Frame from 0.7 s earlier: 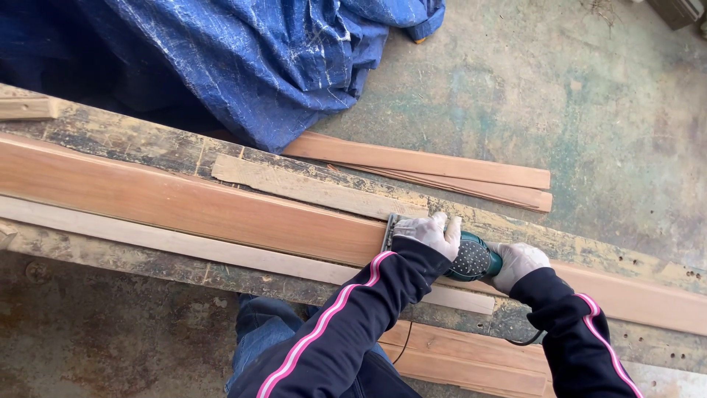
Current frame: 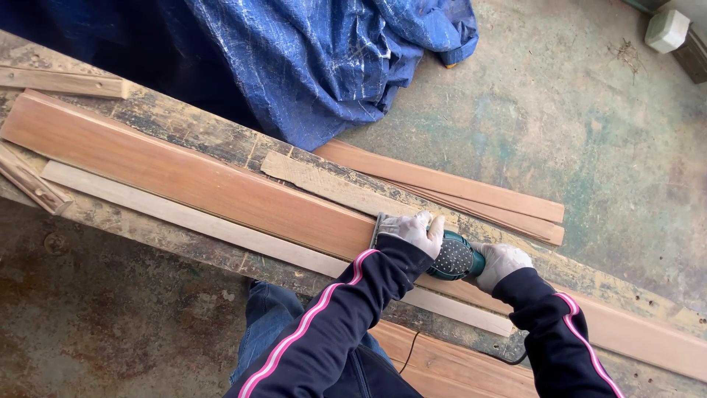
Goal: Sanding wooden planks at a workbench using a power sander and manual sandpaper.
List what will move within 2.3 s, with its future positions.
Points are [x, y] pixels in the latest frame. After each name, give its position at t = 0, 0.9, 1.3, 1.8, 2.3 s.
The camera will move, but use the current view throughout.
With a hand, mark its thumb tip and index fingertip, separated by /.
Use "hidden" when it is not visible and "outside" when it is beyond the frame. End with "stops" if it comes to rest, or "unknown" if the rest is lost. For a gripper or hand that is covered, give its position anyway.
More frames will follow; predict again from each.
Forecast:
teal power sander: [446, 255] [359, 226] [306, 208] [221, 177] [188, 168]
left hand: [442, 218]/[431, 223] [346, 185]/[343, 191] [287, 165]/[290, 174] [198, 127]/[205, 140] [164, 117]/[174, 130]
right hand: [462, 277]/[464, 254] [380, 249]/[386, 230] [331, 231]/[336, 214] [248, 203]/[259, 186] [218, 196]/[230, 179]

